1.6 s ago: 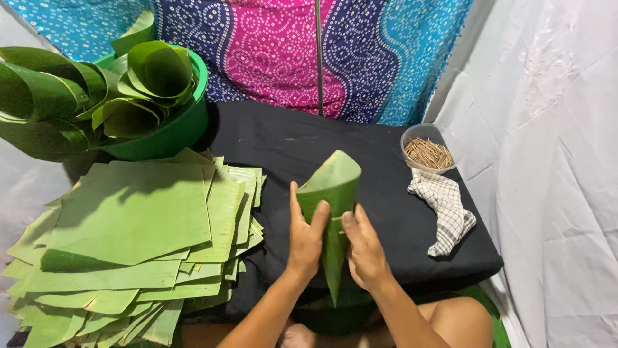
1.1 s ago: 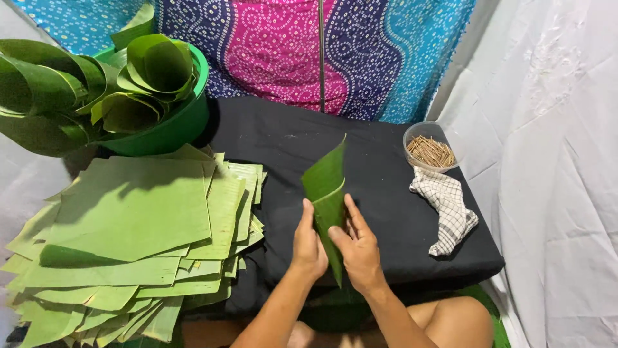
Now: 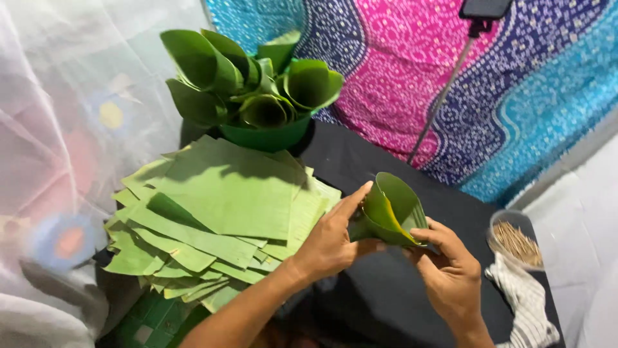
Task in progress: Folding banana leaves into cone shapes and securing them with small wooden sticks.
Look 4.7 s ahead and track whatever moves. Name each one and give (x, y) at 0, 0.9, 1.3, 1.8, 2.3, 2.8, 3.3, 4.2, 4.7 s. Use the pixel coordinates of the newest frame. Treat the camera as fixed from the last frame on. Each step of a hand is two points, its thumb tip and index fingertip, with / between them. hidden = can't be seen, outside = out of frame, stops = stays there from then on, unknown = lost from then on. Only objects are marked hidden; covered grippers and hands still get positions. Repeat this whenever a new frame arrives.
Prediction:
rolled banana leaf cone: (391, 213) outside (250, 17) (267, 40) (309, 80) stops
banana leaf piece: (227, 191) (227, 191) (227, 191) (227, 191) (227, 191) (233, 193) (249, 200) (431, 258) (399, 250)
white checkered cloth: (523, 304) (523, 304) (523, 304) (523, 304) (523, 304) (523, 304) (523, 304) (523, 304) (505, 282)
left hand: (383, 248)/(368, 181) (271, 40)/outside (258, 58)/outside (263, 51)/(258, 17) (203, 123)/(204, 113) (177, 177)/(156, 164) (180, 179)/(169, 161) (393, 301)/(373, 272) (350, 243)/(353, 236)
right hand: (416, 253)/(416, 231) (293, 30)/(290, 15) (288, 46)/(283, 36) (287, 64)/(285, 55) (296, 165)/(294, 158) (288, 190)/(297, 179) (302, 206)/(313, 187) (432, 310)/(440, 298) (506, 293)/(537, 282)

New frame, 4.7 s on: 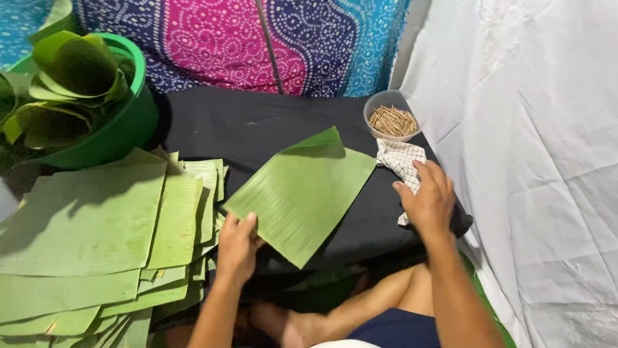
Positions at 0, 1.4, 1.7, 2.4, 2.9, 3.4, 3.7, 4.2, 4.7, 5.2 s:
banana leaf piece: (301, 195) (347, 207) (326, 206) (342, 195) (346, 196) (324, 203) (322, 204) (320, 208) (321, 195) (319, 184)
white checkered cloth: (404, 169) (306, 209) (354, 181) (321, 196) (306, 204) (365, 200) (397, 195) (340, 193) (412, 189) (422, 182)
left hand: (252, 215)/(254, 206) (274, 211)/(270, 191) (273, 209)/(269, 189) (271, 207)/(274, 195) (275, 205)/(277, 193) (268, 205)/(271, 193) (269, 207)/(272, 195) (270, 208)/(274, 198) (259, 195)/(264, 179) (262, 229)/(280, 216)
right hand: (398, 184)/(415, 162) (282, 207)/(280, 182) (332, 173)/(333, 153) (301, 189)/(300, 167) (298, 194)/(298, 177) (343, 192)/(346, 168) (386, 178)/(385, 161) (315, 188)/(315, 164) (404, 169)/(406, 154) (425, 163)/(431, 151)

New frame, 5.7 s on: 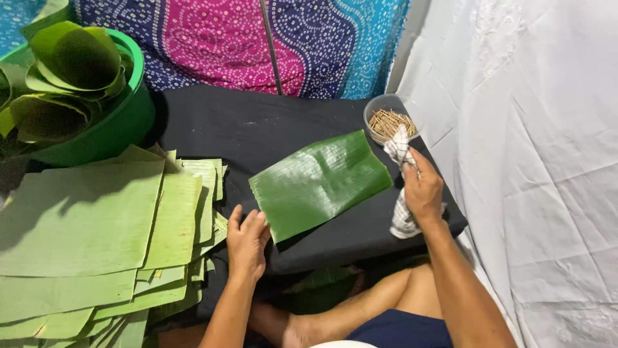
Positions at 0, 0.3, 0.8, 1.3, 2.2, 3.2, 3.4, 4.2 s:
banana leaf piece: (321, 186) (340, 185) (317, 204) (316, 202) (318, 204) (336, 196) (342, 188) (336, 194)
white checkered cloth: (406, 182) (315, 205) (358, 195) (360, 199) (360, 199) (283, 207) (301, 187) (289, 213)
left hand: (260, 216)/(240, 207) (283, 236)/(274, 210) (275, 235)/(268, 210) (272, 234)/(264, 210) (271, 235)/(263, 212) (267, 233)/(260, 209) (268, 227)/(272, 214) (273, 236)/(272, 221)
right hand: (407, 164)/(408, 149) (299, 202)/(297, 182) (333, 189)/(339, 166) (388, 188)/(388, 175) (385, 191)/(386, 163) (274, 216)/(272, 194) (288, 195)/(290, 170) (277, 220)/(279, 197)

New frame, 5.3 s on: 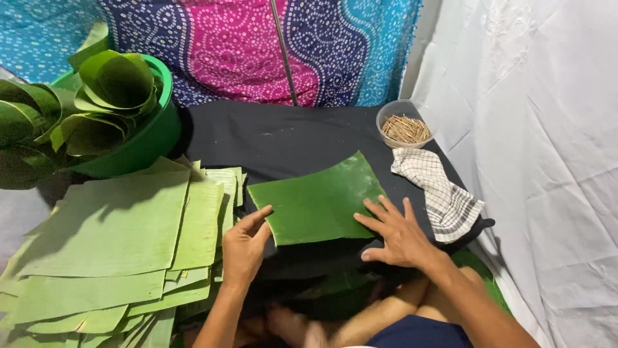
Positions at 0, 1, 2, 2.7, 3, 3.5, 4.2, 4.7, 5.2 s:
banana leaf piece: (319, 203) (346, 207) (335, 211) (334, 212) (343, 212) (349, 221) (357, 218) (355, 222) (346, 205)
left hand: (269, 225)/(267, 207) (326, 204)/(321, 187) (333, 179)/(332, 173) (336, 182)/(349, 181) (334, 181)/(346, 176) (331, 190)/(330, 188) (327, 196)/(329, 191) (326, 210)/(332, 195) (325, 209)/(325, 200)
right hand: (367, 262)/(357, 213) (385, 190)/(379, 186) (375, 219)/(359, 204) (371, 224)/(358, 210) (406, 229)/(391, 197) (388, 196)/(379, 186) (381, 220)/(381, 217) (382, 232)/(383, 228) (393, 220)/(394, 207)

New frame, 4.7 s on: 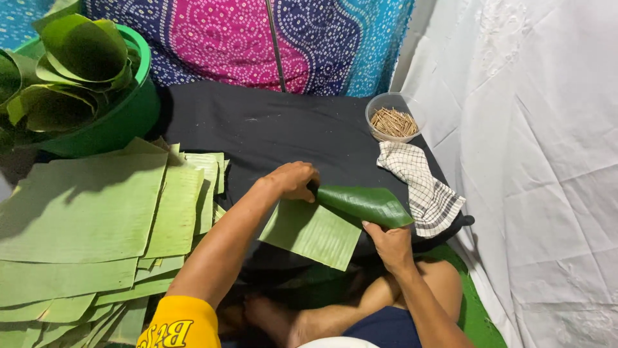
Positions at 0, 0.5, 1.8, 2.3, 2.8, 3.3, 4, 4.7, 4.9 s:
banana leaf piece: (340, 213) (331, 194) (326, 185) (315, 207) (306, 201) (304, 201) (310, 196) (304, 197) (304, 199)
left hand: (311, 200)/(317, 184) (309, 198)/(310, 189) (331, 218)/(325, 198) (301, 195)/(301, 175) (306, 188)/(299, 172) (309, 201)/(311, 201) (303, 201)/(296, 179) (304, 196)/(298, 187) (305, 195)/(299, 190)
right hand: (367, 223)/(368, 219) (379, 211)/(379, 198) (323, 209)/(341, 172) (326, 227)/(320, 194) (314, 234)/(326, 185) (318, 229)/(328, 182) (366, 186)/(346, 196) (334, 212)/(329, 187) (331, 212)/(320, 193)

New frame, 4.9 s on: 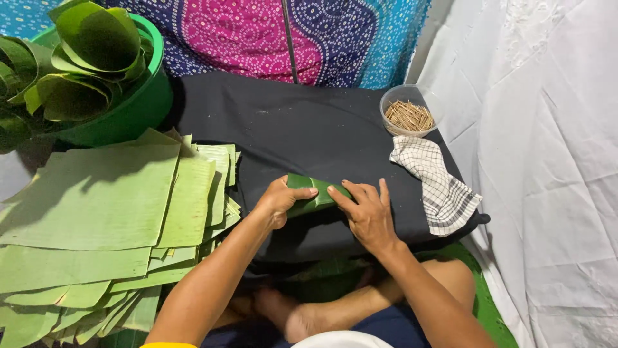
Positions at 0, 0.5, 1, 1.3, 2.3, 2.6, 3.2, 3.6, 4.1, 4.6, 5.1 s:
banana leaf piece: (314, 193) (335, 180) (384, 151) (385, 151) (386, 155) (384, 155) (378, 158) (377, 160) (371, 161) (364, 158) (337, 176)
left hand: (315, 190)/(309, 184) (340, 183)/(330, 172) (387, 157)/(377, 144) (387, 156)/(379, 144) (388, 160)/(379, 149) (389, 161)/(379, 150) (382, 165)/(372, 154) (381, 165)/(371, 154) (376, 166)/(366, 155) (371, 163)/(359, 150) (343, 180)/(331, 169)
right hand: (341, 207)/(331, 188) (365, 195)/(360, 175) (420, 117)/(415, 117) (413, 119)/(412, 117) (415, 125)/(413, 118) (413, 129)/(412, 122) (414, 116)/(417, 118) (408, 127)/(408, 122) (414, 119)/(414, 120) (420, 109)/(417, 106) (368, 191)/(366, 183)

